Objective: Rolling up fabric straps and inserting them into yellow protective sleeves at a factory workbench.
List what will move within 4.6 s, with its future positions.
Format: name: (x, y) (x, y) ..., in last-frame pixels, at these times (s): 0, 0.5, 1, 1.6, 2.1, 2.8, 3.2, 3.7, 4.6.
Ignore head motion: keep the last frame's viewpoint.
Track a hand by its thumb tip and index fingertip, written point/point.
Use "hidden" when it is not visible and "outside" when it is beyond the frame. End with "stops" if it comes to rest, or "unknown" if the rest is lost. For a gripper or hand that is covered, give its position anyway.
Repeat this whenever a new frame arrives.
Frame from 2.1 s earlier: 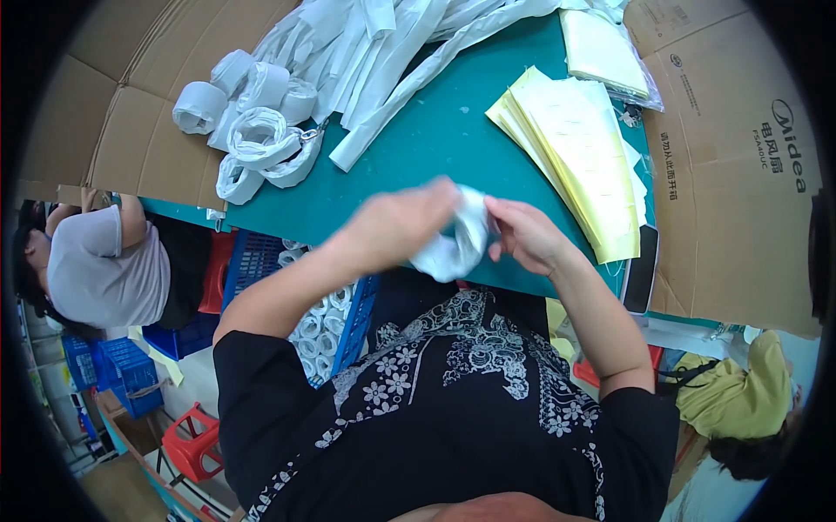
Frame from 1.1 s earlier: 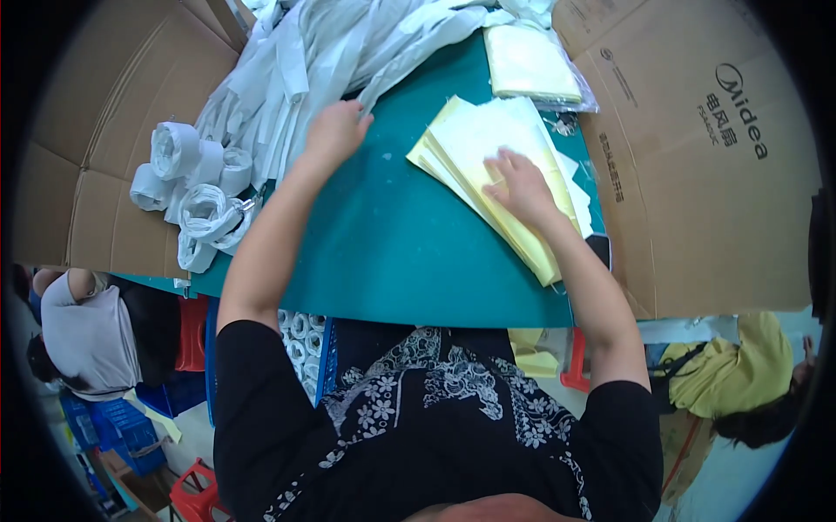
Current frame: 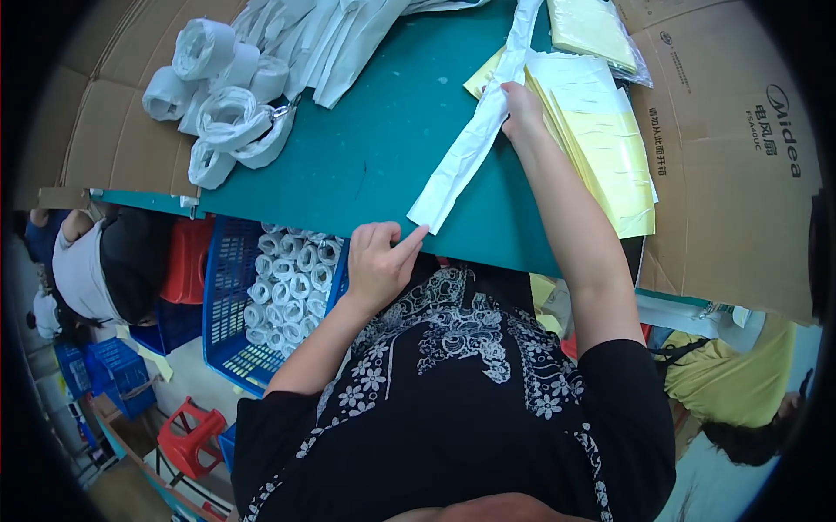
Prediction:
white strap with metal clasp: (490, 111) (485, 120) (484, 117) (489, 113) (489, 114) (499, 103) (521, 76) (532, 144) (503, 200)
left hand: (413, 246)/(419, 230) (434, 248)/(424, 221) (432, 267)/(423, 238) (413, 263)/(417, 257) (400, 242)/(413, 233) (387, 289)/(413, 298) (454, 202)/(474, 195) (481, 253)/(495, 250) (513, 182)/(513, 199)
right hand: (502, 84)/(497, 82) (499, 86)/(498, 86) (505, 82)/(494, 82) (480, 113)/(479, 112) (474, 127)/(476, 116) (529, 26)/(516, 27) outside (513, 163)/(498, 165) (509, 214)/(504, 203)

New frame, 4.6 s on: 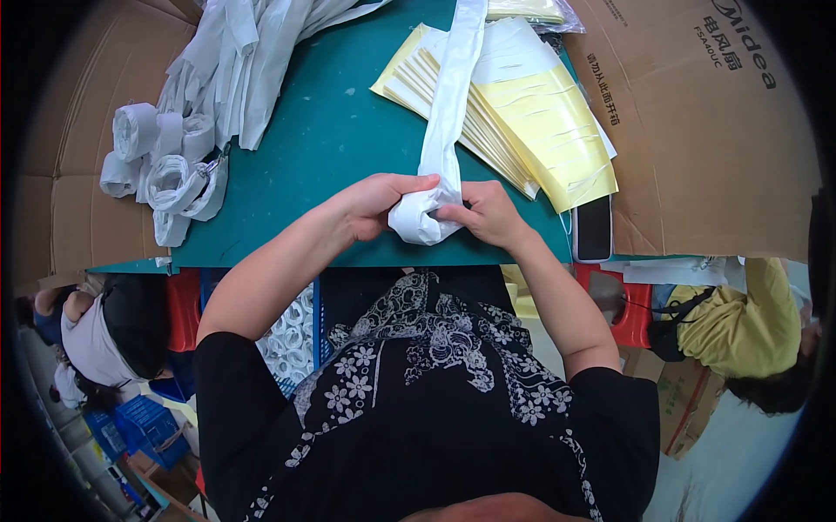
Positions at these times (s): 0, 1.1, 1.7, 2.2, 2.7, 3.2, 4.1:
white strap with metal clasp: (434, 196) (426, 186) (426, 183) (416, 212) (425, 199) (414, 204) (415, 201)
left hand: (434, 176)/(444, 192) (422, 205)/(417, 204) (424, 234)/(421, 206) (410, 177)/(421, 203) (416, 236)/(421, 220) (370, 190)/(415, 193) (421, 208)/(425, 185)
right hand: (441, 209)/(437, 198) (436, 188)/(423, 169) (433, 186)/(417, 185) (423, 203)/(413, 184) (427, 169)/(411, 152) (428, 200)/(417, 183) (423, 237)/(433, 195)

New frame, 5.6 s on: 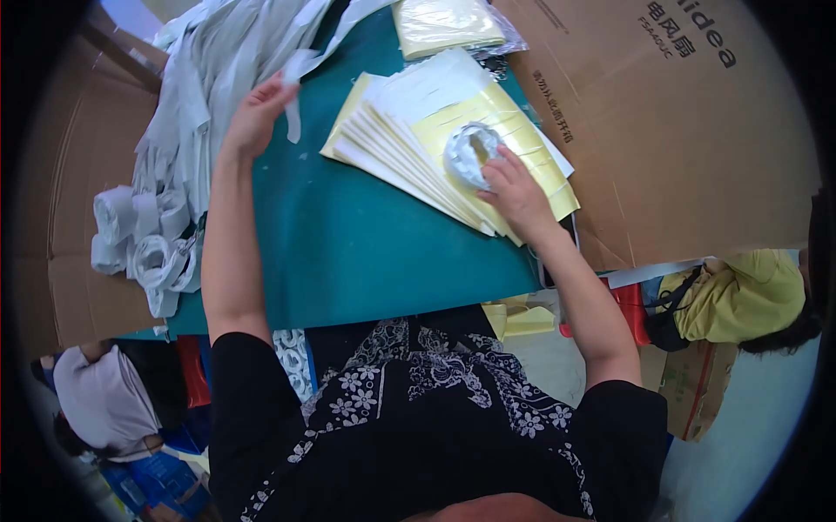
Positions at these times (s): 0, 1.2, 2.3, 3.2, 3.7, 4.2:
white strap with metal clasp: (473, 157) (387, 199) (359, 231) (381, 222) (384, 253) (381, 245)
small white paper strip: (295, 89) (361, 252) (360, 288) (363, 260) (358, 259) (355, 252)
left hand: (290, 84)/(296, 83) (360, 252)/(348, 271) (341, 299)/(352, 243) (355, 266)/(361, 253) (351, 288)/(357, 269) (342, 273)/(340, 260)
right hand: (485, 193)/(487, 172) (371, 257)/(385, 222) (359, 295)/(350, 264) (368, 270)/(366, 246) (364, 265)/(371, 265) (351, 241)/(361, 255)

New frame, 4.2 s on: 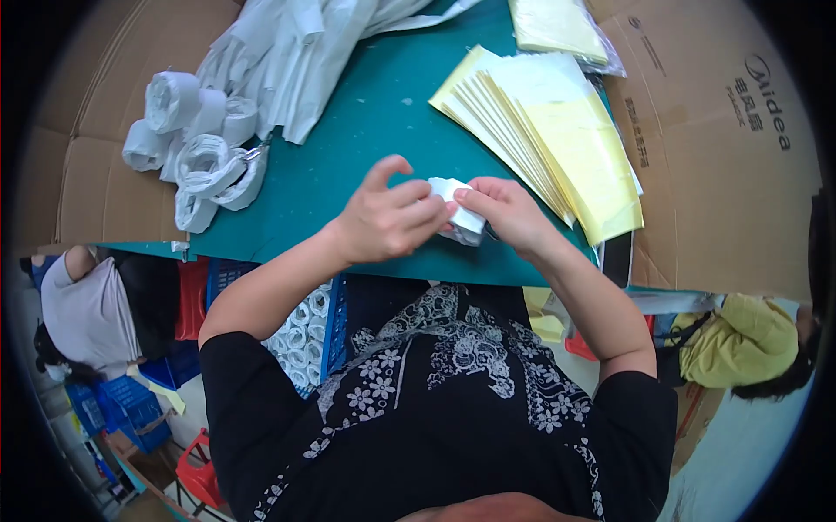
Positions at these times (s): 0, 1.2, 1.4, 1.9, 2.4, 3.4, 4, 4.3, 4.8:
white strap with metal clasp: (457, 211) (292, 168) stops
bunch of white straps: (298, 56) (298, 56) outside outside outside outside (404, 18) (431, 98) (431, 98)
long white strap: hidden hidden hidden hidden hidden hidden hidden (488, 106) (502, 153)
left hand: (444, 223)/(450, 208) (333, 75)/(321, 36) (320, 67)/(304, 19) (319, 28)/outside (288, 22)/outside outside (345, 89)/(318, 53) (422, 163)/(421, 146) (497, 232)/(497, 233)
right hand: (456, 194)/(456, 212) outside outside (428, 45)/(412, 51) (334, 20)/(328, 25) outside (411, 73)/(404, 92) (480, 121)/(492, 153) (498, 144)/(491, 151)

